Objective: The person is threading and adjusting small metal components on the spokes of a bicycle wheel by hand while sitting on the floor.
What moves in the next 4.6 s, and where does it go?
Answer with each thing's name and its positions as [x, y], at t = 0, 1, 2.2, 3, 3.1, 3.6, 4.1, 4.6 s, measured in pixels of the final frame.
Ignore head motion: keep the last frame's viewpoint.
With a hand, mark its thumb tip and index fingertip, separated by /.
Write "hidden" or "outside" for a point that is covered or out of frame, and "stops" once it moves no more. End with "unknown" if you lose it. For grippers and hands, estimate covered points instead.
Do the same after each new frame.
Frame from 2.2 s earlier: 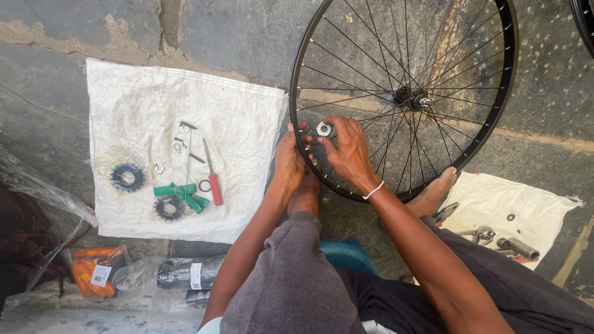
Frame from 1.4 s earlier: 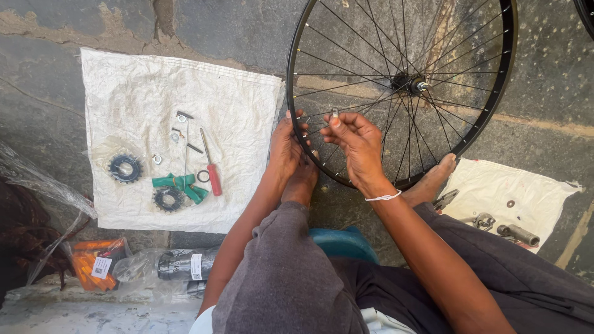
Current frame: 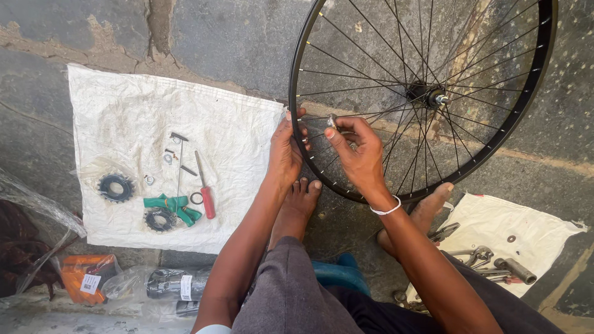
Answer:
hex nut-shaped metal spoke key: [332, 122] [330, 123] [317, 131] [316, 131] [315, 131] [315, 132] [315, 131] [330, 116]
left hand: [289, 113]/[304, 111] [289, 119]/[303, 117] [300, 125]/[312, 130] [298, 128]/[313, 125] [297, 128]/[310, 129] [297, 124]/[311, 128] [297, 123]/[308, 128] [293, 109]/[302, 117]
right hand: [326, 133]/[336, 126] [322, 138]/[330, 128] [318, 139]/[320, 125] [332, 138]/[325, 113] [319, 145]/[318, 123] [319, 138]/[320, 128] [323, 134]/[322, 125] [329, 125]/[335, 108]

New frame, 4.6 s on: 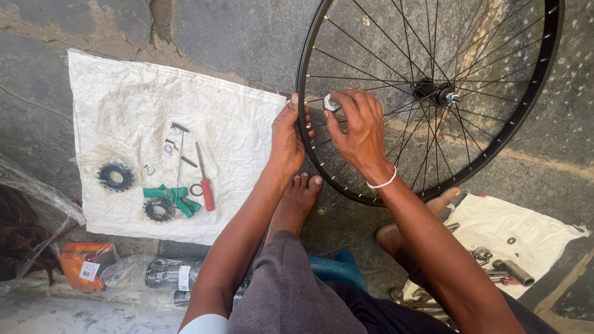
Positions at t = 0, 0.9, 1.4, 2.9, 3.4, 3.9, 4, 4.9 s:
hex nut-shaped metal spoke key: [331, 103] [316, 111] stops
left hand: [293, 96]/[303, 105] [294, 105]/[309, 108] [294, 108]/[307, 113] [295, 99]/[307, 108] [298, 100]/[314, 100] [297, 100]/[313, 96] [297, 99]/[312, 95] [297, 99]/[310, 104]
right hand: [330, 112]/[337, 95] [329, 115]/[323, 87] [319, 129]/[314, 104] [318, 116]/[318, 101] [321, 110]/[322, 102] [321, 116]/[319, 105] [319, 119]/[319, 107] [324, 113]/[325, 99]

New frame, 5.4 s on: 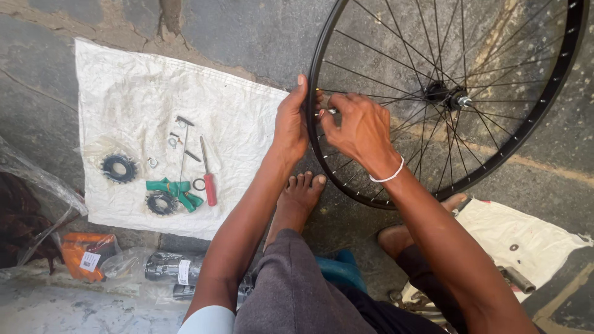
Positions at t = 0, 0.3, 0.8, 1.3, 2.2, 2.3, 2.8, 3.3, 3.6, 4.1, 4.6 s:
hex nut-shaped metal spoke key: [328, 111] [344, 108] [324, 106] [324, 109] [325, 108] [325, 110] [362, 105] [326, 111] stops
left hand: [298, 79]/[317, 92] [304, 98]/[319, 112] [304, 102]/[319, 105] [304, 102]/[311, 103] [304, 103]/[310, 108] [303, 104]/[312, 108] [306, 80]/[314, 95] [306, 101]/[314, 107] [304, 102]/[317, 104] [304, 98]/[319, 106] [303, 103]/[319, 109]
right hand: [328, 115]/[335, 106] [338, 118]/[348, 105] [326, 114]/[328, 104] [332, 114]/[332, 87] [326, 117]/[331, 102] [326, 116]/[330, 91] [351, 111]/[363, 101] [328, 118]/[333, 100] [331, 121]/[330, 93] [326, 120]/[329, 105] [327, 125]/[329, 105]

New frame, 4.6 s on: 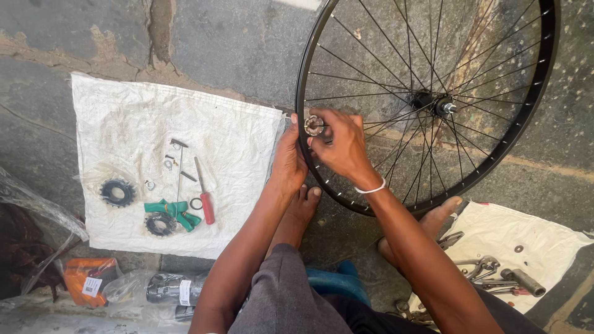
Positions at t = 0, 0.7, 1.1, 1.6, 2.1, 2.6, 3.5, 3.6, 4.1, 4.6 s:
hex nut-shaped metal spoke key: [314, 125] [315, 127] [323, 124] [320, 114] [314, 117] [313, 123] [312, 125] [312, 121] stops
left hand: [292, 118]/[309, 122] [294, 120]/[309, 123] [273, 105]/[299, 110] [293, 112]/[307, 117] [294, 115]/[306, 116] [293, 117]/[307, 120] [289, 111]/[305, 115] [280, 103]/[303, 110] [291, 110]/[305, 118] [292, 112]/[307, 116]
right hand: [317, 138]/[318, 118] [318, 145]/[316, 121] [323, 128]/[329, 121] [327, 119]/[320, 109] [320, 127]/[316, 111] [320, 129]/[324, 110] [311, 137]/[312, 122] [314, 131]/[319, 123] stops

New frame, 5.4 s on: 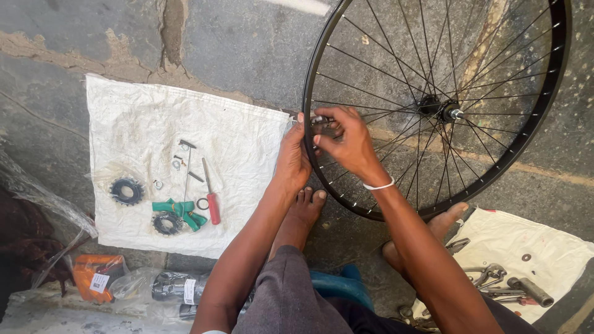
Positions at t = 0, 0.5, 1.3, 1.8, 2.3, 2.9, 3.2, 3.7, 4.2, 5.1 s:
hex nut-shaped metal spoke key: [318, 120] [322, 126] [319, 123] [333, 131] [334, 132] [363, 168] [342, 170] [306, 173] [309, 174] [315, 171]
left hand: [300, 117]/[313, 121] [300, 118]/[319, 125] [294, 101]/[313, 105] [295, 109]/[309, 119] [299, 120]/[313, 125] [324, 190]/[320, 176] [311, 179]/[301, 171] [296, 166]/[295, 163] [296, 163]/[300, 159] [303, 168]/[300, 157]
right hand: [320, 136]/[322, 119] [325, 133]/[331, 115] [329, 131]/[334, 121] [336, 137]/[340, 125] [335, 135]/[335, 132] [357, 164]/[359, 157] [337, 182]/[339, 172] [306, 194]/[312, 180] [310, 190]/[312, 176] [309, 185]/[324, 157]

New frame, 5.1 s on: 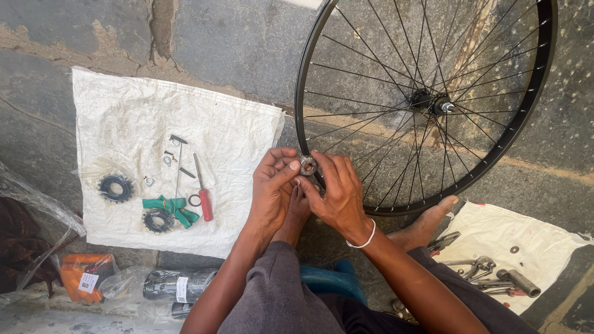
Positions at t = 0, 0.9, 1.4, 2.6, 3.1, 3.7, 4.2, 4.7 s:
hex nut-shaped metal spoke key: [307, 165] [311, 119] stops
left hand: [295, 162]/[293, 152] [294, 114]/[305, 120] [293, 116]/[305, 120] [293, 111]/[306, 119] [294, 111]/[309, 117] [293, 110]/[306, 121] [292, 116]/[308, 119] [292, 116]/[309, 123]
right hand: [302, 179]/[316, 152] [313, 128]/[316, 115] [316, 132]/[315, 111] [323, 130]/[325, 111] [308, 131]/[309, 115] [310, 131]/[312, 121] [325, 130]/[322, 107] [315, 140]/[314, 118]

